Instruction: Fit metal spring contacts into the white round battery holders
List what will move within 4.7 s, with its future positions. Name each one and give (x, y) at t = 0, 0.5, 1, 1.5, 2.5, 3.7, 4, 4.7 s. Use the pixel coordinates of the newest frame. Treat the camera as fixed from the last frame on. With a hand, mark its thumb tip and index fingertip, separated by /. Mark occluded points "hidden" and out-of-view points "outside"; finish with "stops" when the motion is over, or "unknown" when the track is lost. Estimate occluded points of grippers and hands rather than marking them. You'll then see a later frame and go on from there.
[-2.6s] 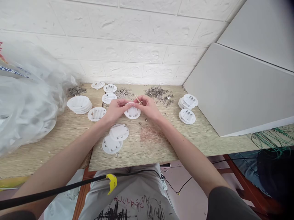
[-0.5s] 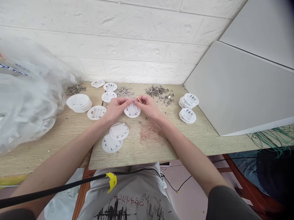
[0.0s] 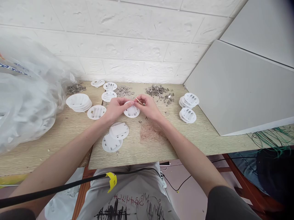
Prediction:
left hand: (135, 102)/(135, 103) (135, 103)/(133, 105) (136, 103)/(133, 104) (133, 100)/(134, 104) (132, 101)/(131, 106) (133, 103)/(133, 108) (133, 103)/(132, 109) (136, 105)/(135, 107)

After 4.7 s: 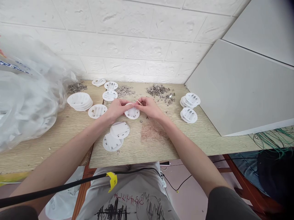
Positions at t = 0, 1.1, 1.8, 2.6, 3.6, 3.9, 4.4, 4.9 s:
white round battery holder: (132, 111) (132, 110) (132, 111) (131, 111) (130, 112) (131, 109) (130, 108) (134, 100)
left hand: (137, 104)/(136, 106) (136, 102)/(136, 105) (137, 104)/(136, 105) (136, 105)/(136, 106) (135, 109)/(135, 107) (137, 104)/(136, 104) (135, 102)/(134, 102) (132, 93)/(137, 98)
right hand: (134, 105)/(138, 106) (134, 105)/(136, 105) (133, 107)/(137, 103) (133, 103)/(136, 102) (132, 104)/(134, 103) (134, 102)/(136, 101) (134, 102)/(136, 101) (138, 99)/(142, 97)

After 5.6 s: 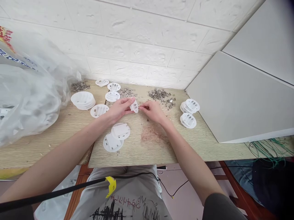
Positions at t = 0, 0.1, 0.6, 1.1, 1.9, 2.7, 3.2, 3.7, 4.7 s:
left hand: (137, 97)/(137, 104) (137, 97)/(137, 103) (138, 98)/(137, 103) (139, 100)/(137, 103) (141, 103)/(136, 103) (138, 98)/(136, 102) (140, 100)/(136, 105) (141, 103)/(138, 106) (136, 96)/(136, 102)

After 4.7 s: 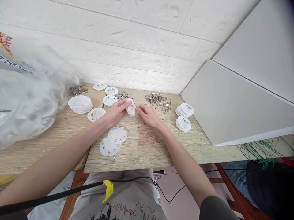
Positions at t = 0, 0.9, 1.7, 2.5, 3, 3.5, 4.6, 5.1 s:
white round battery holder: (131, 107) (130, 112) (131, 111) (131, 121) (132, 122) (132, 122) (132, 125) (132, 125)
thin wooden stick: (137, 108) (138, 105) (144, 106) (135, 114) (134, 114) (135, 114) (136, 115) (136, 116)
left hand: (133, 100)/(133, 106) (134, 108)/(133, 108) (134, 106)/(134, 106) (133, 118)/(133, 119) (134, 118)/(132, 120) (134, 119)/(132, 120) (131, 120)/(131, 120) (131, 120)/(131, 120)
right hand: (136, 108)/(138, 113) (133, 109)/(135, 109) (134, 107)/(135, 108) (133, 120)/(134, 116) (133, 119)/(135, 116) stops

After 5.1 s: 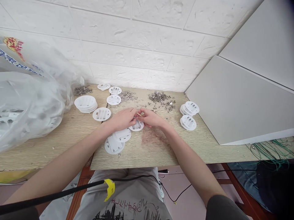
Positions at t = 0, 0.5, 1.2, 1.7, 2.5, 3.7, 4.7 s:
white round battery holder: (136, 124) (135, 119) (135, 113) (133, 105) (117, 95) (127, 103) (136, 109)
thin wooden stick: (139, 115) (139, 110) (142, 105) (144, 101) (133, 104) (139, 109) (148, 103)
small metal spring contact: hidden hidden hidden hidden hidden (136, 106) (142, 101)
left hand: (135, 119)/(135, 119) (137, 113)/(136, 114) (139, 105)/(137, 111) (134, 96)/(133, 104) (117, 84)/(115, 95) (128, 95)/(126, 102) (135, 106)/(132, 105)
right hand: (137, 118)/(139, 117) (136, 113)/(138, 112) (136, 106)/(138, 104) (142, 103)/(141, 100) (133, 102)/(130, 98) (138, 108)/(134, 108) (144, 102)/(141, 102)

